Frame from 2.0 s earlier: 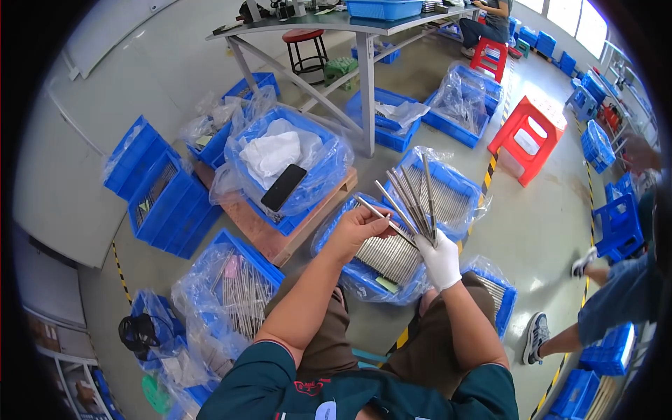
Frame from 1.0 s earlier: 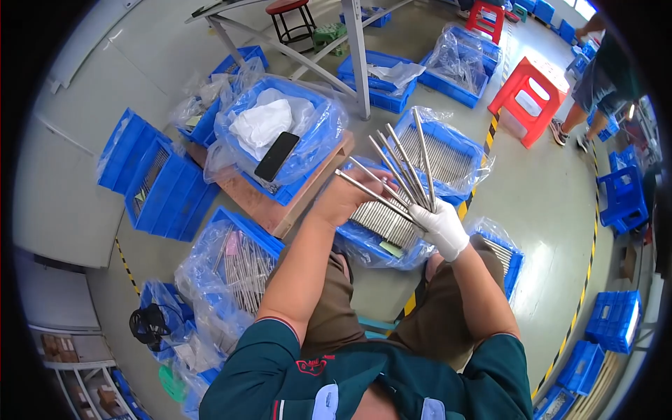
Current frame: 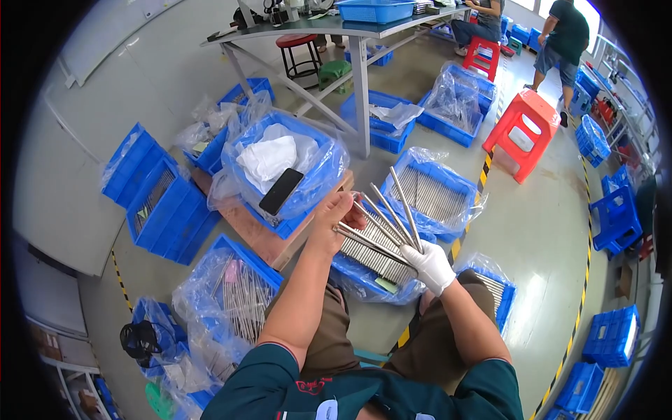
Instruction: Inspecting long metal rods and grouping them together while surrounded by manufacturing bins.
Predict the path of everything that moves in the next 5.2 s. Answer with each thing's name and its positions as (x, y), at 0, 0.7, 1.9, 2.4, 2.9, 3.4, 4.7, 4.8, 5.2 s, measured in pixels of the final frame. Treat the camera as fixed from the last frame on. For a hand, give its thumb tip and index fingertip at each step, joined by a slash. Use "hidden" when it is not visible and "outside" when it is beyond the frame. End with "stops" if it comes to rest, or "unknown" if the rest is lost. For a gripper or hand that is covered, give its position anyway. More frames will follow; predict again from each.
bunch of long metal rods: (385, 229) (382, 231) (380, 238) (375, 238) (371, 245) (371, 249) (366, 249) (361, 252) (359, 256)
small metal ring gauge: (357, 197) (348, 211) (333, 192) (348, 207) (370, 238) (344, 208) (333, 188) (338, 192) (346, 199)
left hand: (346, 196)/(358, 201) (346, 212)/(354, 203) (330, 199)/(340, 190) (342, 207)/(349, 201) (370, 248)/(374, 238) (343, 211)/(353, 206) (326, 190)/(338, 184) (333, 193)/(346, 189) (340, 198)/(354, 194)
right hand: (403, 247)/(401, 253) (401, 252)/(397, 257) (397, 255)/(399, 270) (395, 255)/(395, 267) (391, 260)/(394, 273) (396, 262)/(400, 282) (396, 263)/(391, 291) (390, 268)/(390, 295) (390, 271)/(390, 297)

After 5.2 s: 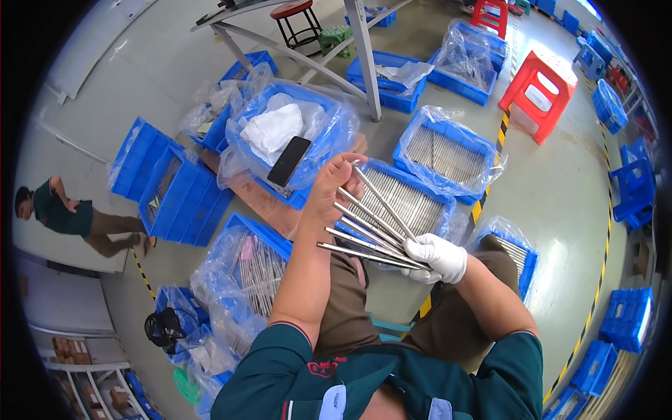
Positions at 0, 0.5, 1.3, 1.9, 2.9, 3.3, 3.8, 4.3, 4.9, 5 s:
bunch of long metal rods: (373, 226) (378, 228) (421, 235) (426, 223) (420, 212) hidden hidden hidden hidden hidden
small metal ring gauge: (354, 164) (356, 160) (341, 155) (345, 156) (343, 159) (341, 158) (343, 157) (343, 159) (352, 160) (352, 159)
left hand: (347, 164)/(363, 158) (358, 166)/(365, 160) (330, 150)/(351, 151) (329, 149)/(354, 149) (327, 152)/(354, 152) (324, 153)/(353, 150) (330, 150)/(355, 154) (327, 152)/(354, 154) (341, 153)/(361, 158) (339, 153)/(360, 158)
right hand: (407, 241)/(407, 270) (412, 241)/(412, 270) (413, 242)/(409, 245) (413, 231)/(412, 233) (422, 215)/(426, 211) (418, 212)/(423, 210) (392, 251)/(399, 250) (390, 246)/(400, 245) (444, 165)/(443, 165) (455, 172)/(458, 174)

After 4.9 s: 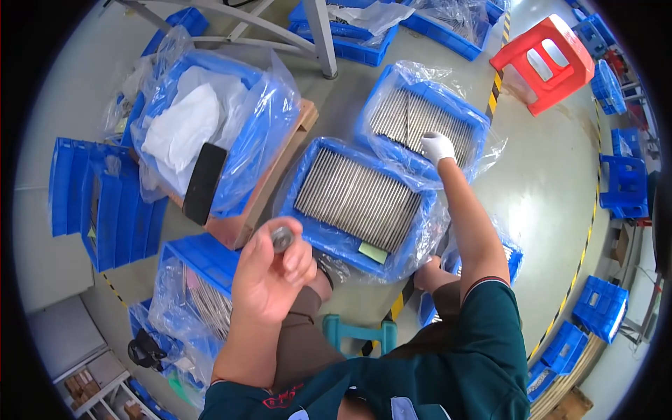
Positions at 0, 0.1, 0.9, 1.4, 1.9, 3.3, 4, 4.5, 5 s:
bunch of long metal rods: hidden hidden (428, 122) (434, 130) (459, 93) (405, 241) (396, 244) (391, 251) (361, 263)
small metal ring gauge: (280, 238) (280, 236) (277, 206) (279, 211) (308, 238) (301, 268) (347, 298) (290, 264) (347, 290)
left hand: (256, 233)/(296, 226) (253, 229)/(295, 225) (252, 199)/(290, 201) (251, 205)/(293, 206) (287, 230)/(321, 231) (296, 284)/(314, 249) (343, 313)/(349, 290) (272, 272)/(284, 251) (341, 301)/(351, 280)
right hand: (422, 142)/(421, 140) (434, 146)/(438, 147) (422, 137)/(427, 139) (431, 131)/(432, 141) (467, 126)/(460, 138) (410, 285)/(410, 279) (406, 286)/(417, 274) (410, 290)/(415, 276) (386, 303)/(392, 283)

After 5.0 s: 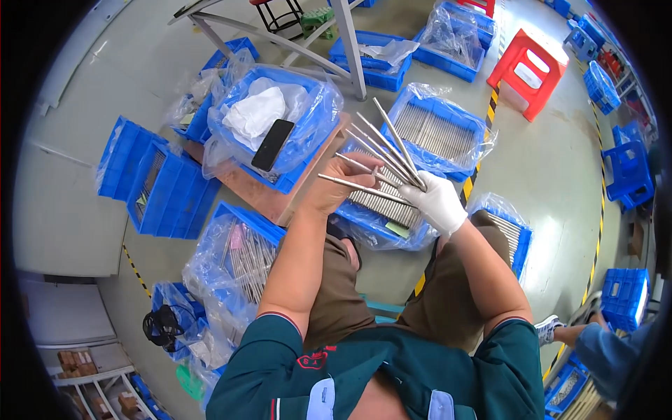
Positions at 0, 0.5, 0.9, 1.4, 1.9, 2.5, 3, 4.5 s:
bunch of long metal rods: (383, 163) (391, 165) (381, 178) (380, 183) (382, 182) (381, 184) (375, 190) (374, 197)
small metal ring gauge: (375, 171) (319, 136) (343, 148) (371, 174) (336, 145) (350, 151) (371, 177) (357, 160)
left hand: (371, 180)/(377, 164) (319, 140)/(329, 135) (334, 148)/(343, 144) (366, 184)/(376, 172) (323, 143)/(339, 141) (344, 153)/(356, 147) (366, 184)/(376, 168) (350, 166)/(359, 156)
right hand: (402, 187)/(406, 184) (411, 190)/(412, 189) (406, 196)/(403, 201) (402, 199)/(400, 205) (404, 197)/(404, 207) (403, 199)/(403, 216) (399, 200)/(403, 221) (403, 211)/(401, 235)

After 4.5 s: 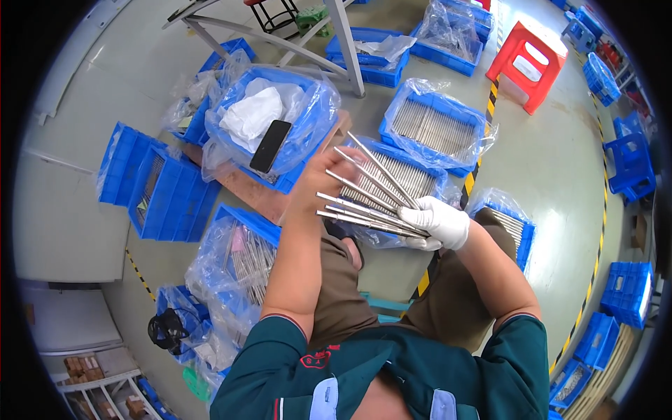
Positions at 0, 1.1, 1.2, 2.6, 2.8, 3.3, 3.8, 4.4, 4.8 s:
bunch of long metal rods: (373, 197) (391, 177) (392, 177) (440, 174) (438, 172) (380, 216) (395, 162) (420, 142) (408, 150)
small metal ring gauge: (355, 160) (384, 166) (384, 167) hidden hidden hidden hidden (346, 138) (346, 139)
left hand: (348, 166)/(356, 156) (379, 167)/(384, 167) (381, 167)/(384, 167) (416, 181)/(424, 198) (393, 159)/(395, 172) (376, 158)/(373, 166) (317, 126)/(329, 133) (330, 136)/(349, 133) (335, 142)/(351, 137)
right hand: (403, 211)/(401, 236) (405, 197)/(419, 201) (405, 197)/(420, 201) (462, 120)/(462, 116) (497, 128)/(484, 138) (400, 233)/(389, 258) (410, 188)/(410, 204) (426, 177)/(430, 182) (422, 183)/(428, 180)

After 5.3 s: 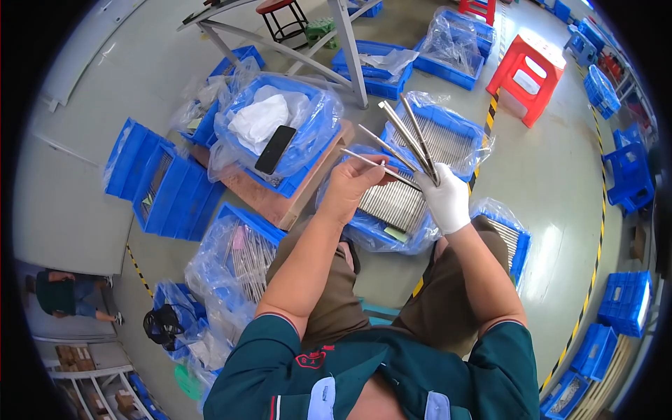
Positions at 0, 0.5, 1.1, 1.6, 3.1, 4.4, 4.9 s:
bunch of long metal rods: (401, 152) (390, 165) (392, 167) (378, 178) (377, 183) (369, 198) (368, 201)
small metal ring gauge: (382, 165) (341, 146) (328, 141) (343, 150) (338, 150) (336, 153) (334, 155)
left hand: (380, 168)/(388, 161) (338, 146)/(349, 143) (328, 142)/(338, 135) (335, 152)/(347, 146) (328, 151)/(344, 145) (331, 155)/(342, 149) (328, 161)/(341, 147)
right hand: (417, 175)/(426, 177) (409, 186)/(416, 185) (408, 189)/(407, 191) (397, 197)/(396, 201) (398, 196)/(399, 209) (390, 211)/(392, 224) (393, 212)/(389, 231)

